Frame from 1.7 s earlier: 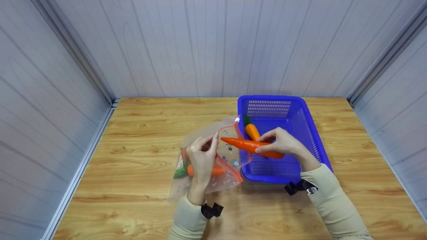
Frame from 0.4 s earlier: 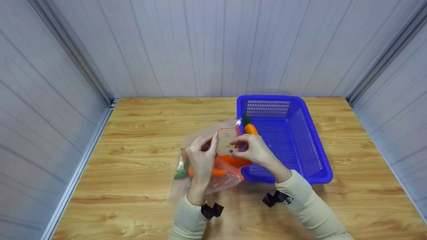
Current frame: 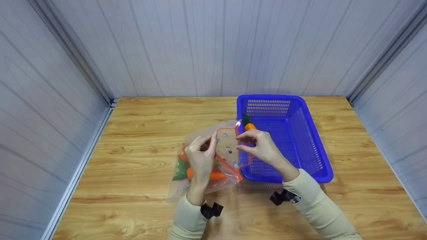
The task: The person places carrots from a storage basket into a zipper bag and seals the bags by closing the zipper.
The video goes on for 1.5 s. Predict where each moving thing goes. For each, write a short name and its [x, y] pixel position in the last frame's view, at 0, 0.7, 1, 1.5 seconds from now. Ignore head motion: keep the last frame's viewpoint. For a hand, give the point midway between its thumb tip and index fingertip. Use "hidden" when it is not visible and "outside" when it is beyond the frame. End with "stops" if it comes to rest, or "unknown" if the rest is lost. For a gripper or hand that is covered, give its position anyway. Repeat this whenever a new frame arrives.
right hand: [234, 142] [250, 138] [254, 136] [254, 124]

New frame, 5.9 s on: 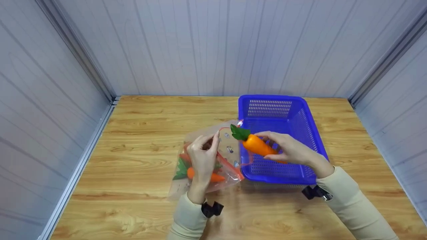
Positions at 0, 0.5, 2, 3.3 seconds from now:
clear zipper bag with red seal: hidden [211, 158] [211, 158] [222, 155]
light orange carrot with green leaves: hidden [252, 151] [221, 154] [217, 160]

